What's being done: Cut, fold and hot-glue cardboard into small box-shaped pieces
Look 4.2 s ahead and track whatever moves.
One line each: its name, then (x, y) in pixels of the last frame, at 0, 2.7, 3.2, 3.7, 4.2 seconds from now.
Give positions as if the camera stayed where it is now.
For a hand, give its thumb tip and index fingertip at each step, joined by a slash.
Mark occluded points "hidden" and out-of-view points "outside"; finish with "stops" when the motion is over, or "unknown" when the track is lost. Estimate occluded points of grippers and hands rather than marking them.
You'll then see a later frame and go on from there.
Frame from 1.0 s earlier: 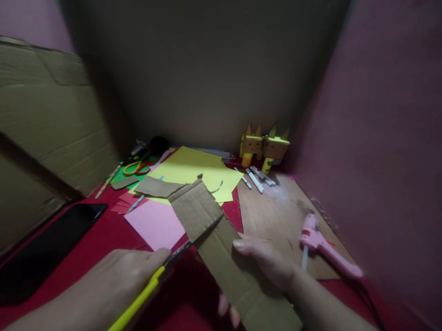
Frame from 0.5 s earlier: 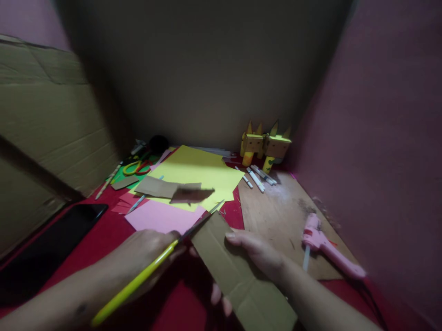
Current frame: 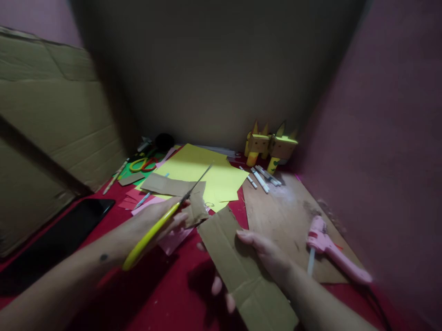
scissors with red and yellow handles: hidden hidden (184, 184) (190, 194) (180, 189)
wide creased cardboard strip: (245, 274) (247, 277) (231, 256) (232, 251) (224, 235)
right hand: (237, 232)/(202, 256) (242, 232)/(201, 263) (240, 232)/(207, 253) (236, 229)/(210, 238) (246, 226)/(215, 229)

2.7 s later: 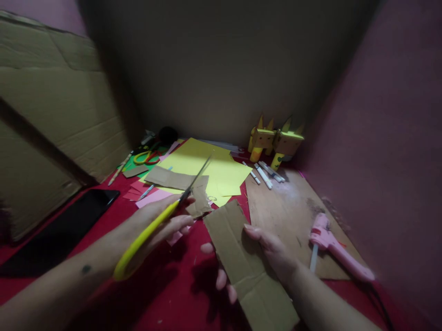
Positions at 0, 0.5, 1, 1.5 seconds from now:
scissors with red and yellow handles: hidden (187, 175) (193, 186) (182, 180)
wide creased cardboard strip: (249, 268) (233, 248) (233, 243) (226, 227)
right hand: (245, 225)/(203, 253) (243, 224)/(210, 244) (239, 222)/(212, 230) (248, 219)/(217, 222)

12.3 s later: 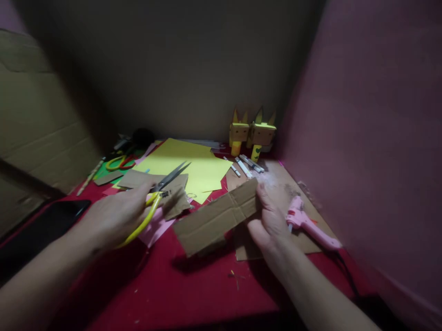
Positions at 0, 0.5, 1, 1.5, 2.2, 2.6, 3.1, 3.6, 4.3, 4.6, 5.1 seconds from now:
wide creased cardboard strip: (218, 217) (207, 179) (209, 208) (209, 205) (206, 200) (207, 202) (214, 198) (211, 204) (209, 208) (212, 205) (225, 196)
right hand: (257, 181)/(249, 181) (242, 195)/(250, 191) (223, 217)/(221, 208) (218, 216)/(219, 209) (216, 209)/(215, 202) (218, 213)/(215, 204) (222, 213)/(223, 204) (222, 216)/(219, 207) (221, 219)/(216, 206) (223, 219)/(218, 210) (230, 214)/(228, 201)

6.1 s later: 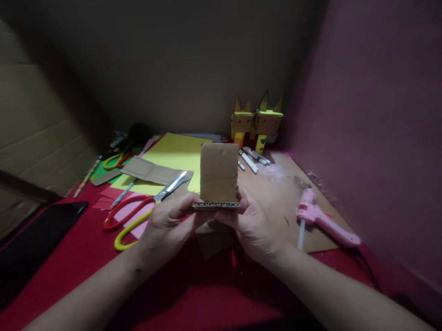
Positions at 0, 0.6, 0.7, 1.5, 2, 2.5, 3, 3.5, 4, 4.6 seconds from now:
wide creased cardboard strip: (218, 184) (217, 188) (217, 189) (214, 192) (224, 192) (227, 189) (224, 192) (209, 182) (208, 179) (206, 188)
left hand: (213, 211)/(209, 214) (215, 204)/(217, 200) (215, 204)/(219, 200) (215, 199)/(220, 198) (226, 215)/(224, 206) (228, 219)/(227, 214) (231, 214)/(224, 217) (216, 198)/(214, 212) (214, 202)/(209, 227) (213, 212)/(217, 199)
right hand: (214, 215)/(219, 187) (214, 206)/(216, 193) (214, 207)/(215, 192) (208, 210)/(211, 196) (223, 194)/(219, 193) (225, 191)/(219, 193) (227, 186)/(218, 191) (213, 197)/(209, 225) (209, 212)/(209, 233) (205, 227)/(206, 229)

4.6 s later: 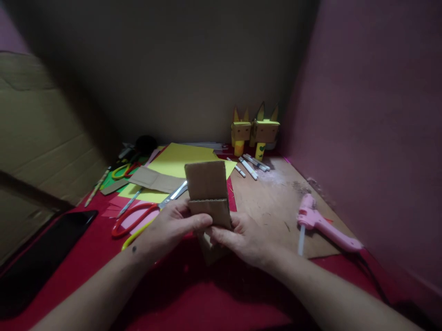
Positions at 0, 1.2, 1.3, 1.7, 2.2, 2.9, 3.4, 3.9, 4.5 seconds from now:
wide creased cardboard strip: (208, 195) (214, 198) (214, 199) (215, 199) (215, 200) (222, 210) (218, 215) (213, 217) (212, 210)
light blue pencil: (131, 200) (131, 200) (131, 200) (131, 200) (131, 200) (131, 200) (128, 203) (122, 210) (163, 225)
left hand: (214, 218)/(218, 206) (215, 211)/(221, 218) (215, 212)/(220, 217) (216, 213)/(220, 212) (214, 210)/(216, 211) (181, 202)/(181, 209) unknown
right hand: (207, 232)/(208, 235) (218, 213)/(216, 213) (218, 213)/(215, 213) (217, 212)/(214, 211) (216, 213)/(211, 209) (218, 216)/(207, 221) (216, 222)/(205, 226) (212, 225)/(203, 230) (212, 224)/(202, 233)

